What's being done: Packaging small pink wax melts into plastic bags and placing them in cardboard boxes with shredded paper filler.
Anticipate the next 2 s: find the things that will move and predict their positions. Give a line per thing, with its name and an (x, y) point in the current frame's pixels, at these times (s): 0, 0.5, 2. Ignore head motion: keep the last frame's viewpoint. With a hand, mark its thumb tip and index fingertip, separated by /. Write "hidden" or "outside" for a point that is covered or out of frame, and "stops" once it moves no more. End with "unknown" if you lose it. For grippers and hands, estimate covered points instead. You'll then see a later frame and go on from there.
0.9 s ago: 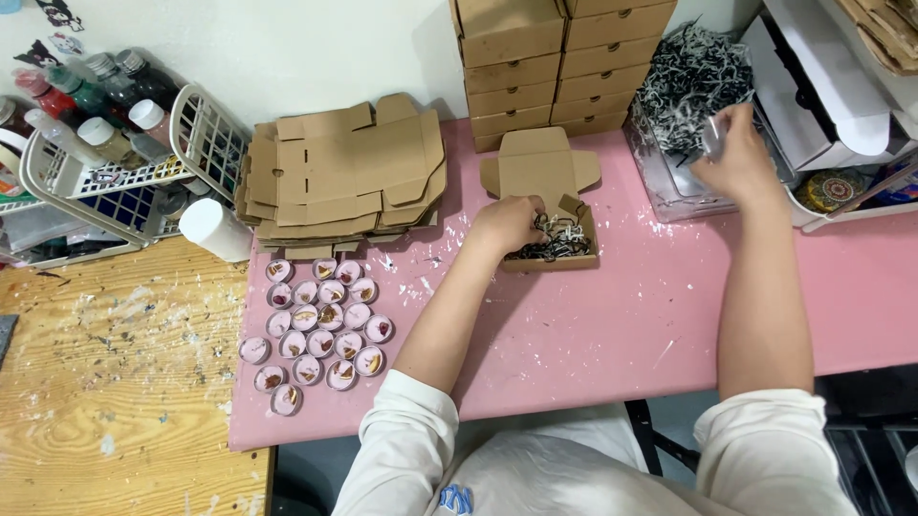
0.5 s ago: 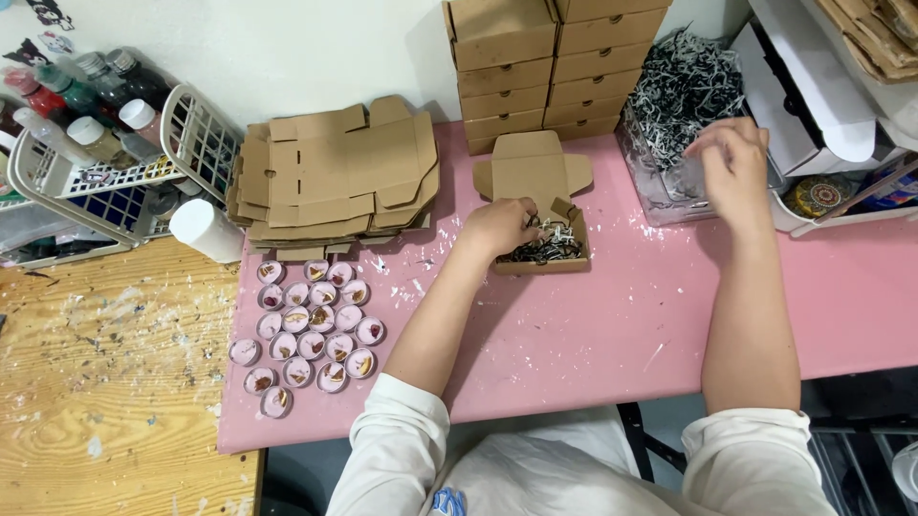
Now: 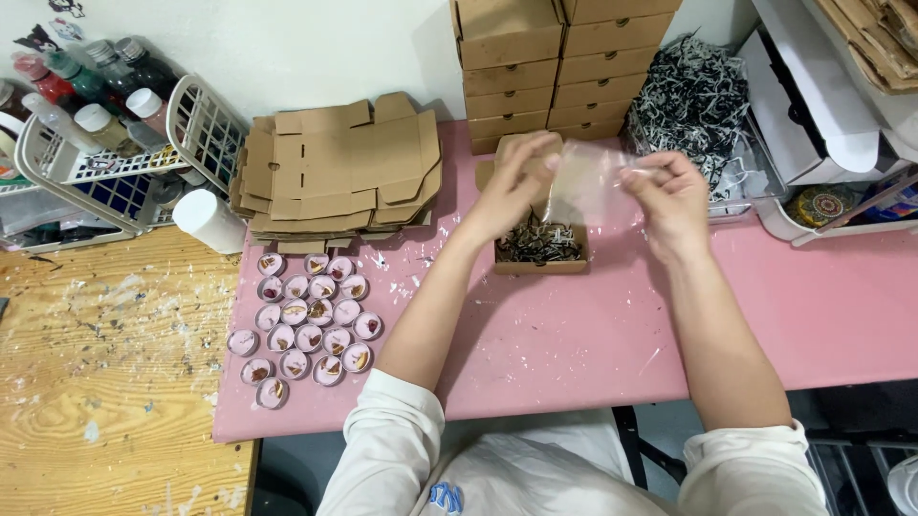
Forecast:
small clear plastic bag: (591, 186) (538, 235) (504, 309)
left hand: (551, 174)/(550, 137) (536, 226)/(539, 207) (490, 276)/(493, 268)
right hand: (634, 170)/(643, 159) (558, 215)/(568, 188) (518, 277)/(517, 273)

